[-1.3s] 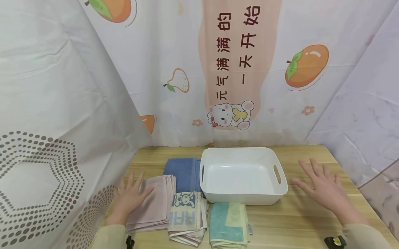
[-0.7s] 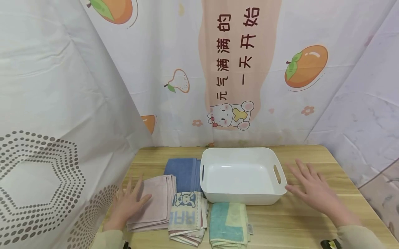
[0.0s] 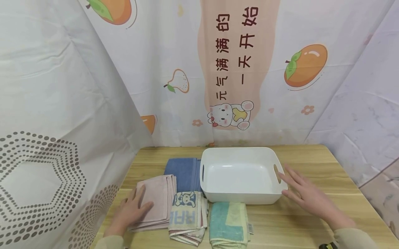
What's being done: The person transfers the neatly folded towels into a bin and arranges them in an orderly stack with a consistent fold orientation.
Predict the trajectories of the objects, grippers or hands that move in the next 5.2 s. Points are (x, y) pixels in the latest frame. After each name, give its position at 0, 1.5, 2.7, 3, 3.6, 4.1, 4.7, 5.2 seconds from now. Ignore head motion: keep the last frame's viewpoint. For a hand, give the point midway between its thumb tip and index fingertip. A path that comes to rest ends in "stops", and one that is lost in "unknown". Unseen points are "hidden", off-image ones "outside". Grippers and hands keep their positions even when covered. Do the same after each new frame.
folded pink towel: (154, 203) (154, 202) (156, 193) (156, 188) (158, 175) (168, 165) (185, 157) (203, 154)
left hand: (145, 195) (143, 199) (140, 188) (140, 184) (145, 173) (155, 164) (173, 157) (193, 155)
right hand: (281, 185) (280, 186) (281, 186) (281, 186) (279, 181) (270, 179) (256, 177) (242, 174)

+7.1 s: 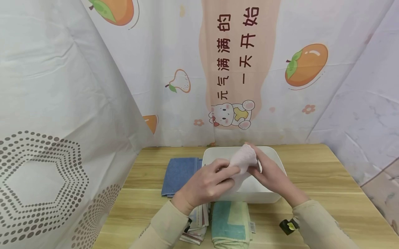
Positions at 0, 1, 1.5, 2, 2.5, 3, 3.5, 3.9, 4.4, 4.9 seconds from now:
folded pink towel: (241, 164) (237, 166) (234, 168) (231, 169) (230, 166) (228, 163) (225, 162) (228, 163) (232, 164) (233, 165)
left hand: (229, 182) (229, 172) (227, 168) (222, 161) (218, 158) (214, 153) (211, 151) (213, 152) (217, 155) (216, 154)
right hand: (248, 157) (251, 158) (247, 155) (249, 154) (251, 152) (256, 153) (245, 166) (244, 163) (245, 158) (247, 156)

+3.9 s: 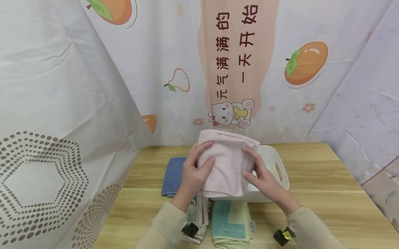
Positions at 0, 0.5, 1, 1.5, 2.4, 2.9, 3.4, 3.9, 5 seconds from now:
folded pink towel: (228, 163) (231, 163) (232, 164) (234, 164) (236, 162) (237, 162) (238, 163) (239, 165) (239, 172)
left hand: (212, 152) (216, 154) (215, 154) (216, 156) (220, 152) (222, 151) (224, 153) (225, 156) (227, 168)
right hand: (244, 162) (245, 157) (247, 155) (246, 154) (248, 150) (248, 150) (247, 153) (246, 157) (247, 168)

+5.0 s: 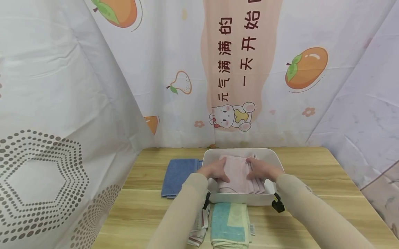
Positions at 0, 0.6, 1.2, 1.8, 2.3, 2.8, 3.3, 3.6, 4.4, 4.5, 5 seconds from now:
left hand: (227, 170) (226, 178) (227, 182) (226, 182) (226, 178) (226, 169) (217, 163) (209, 161) (191, 161) (189, 162) (179, 165)
right hand: (247, 171) (247, 175) (252, 176) (258, 180) (258, 178) (261, 171) (269, 167) (272, 164) (280, 167) (281, 168) (281, 171)

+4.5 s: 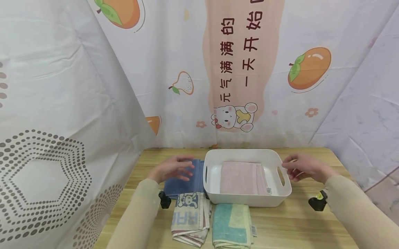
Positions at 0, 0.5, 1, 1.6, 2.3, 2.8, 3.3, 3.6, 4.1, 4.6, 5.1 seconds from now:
folded blue towel: (185, 181) (185, 181) (185, 181) (185, 181) (185, 181) (185, 181) (185, 181) (191, 171) (191, 169) stops
left hand: (191, 162) (181, 165) (174, 166) (164, 170) (160, 173) (164, 176) (166, 174) (166, 171) (170, 170) (172, 171) (173, 167)

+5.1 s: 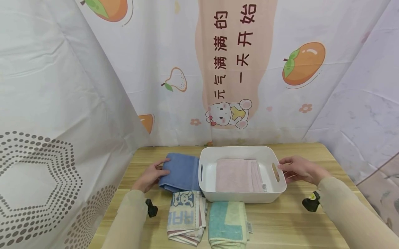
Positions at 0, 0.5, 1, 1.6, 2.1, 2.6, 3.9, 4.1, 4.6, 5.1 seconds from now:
folded blue towel: (180, 173) (180, 169) (177, 165) (179, 159) (181, 152) (184, 145) (203, 143) (204, 144) (204, 147) (208, 148)
left hand: (168, 166) (168, 160) (166, 155) (166, 150) (167, 144) (170, 138) (190, 135) (191, 136) (192, 138) (197, 140)
right hand: (277, 169) (278, 169) (278, 169) (278, 169) (278, 169) (278, 169) (279, 168) (278, 169) (277, 171) (273, 151)

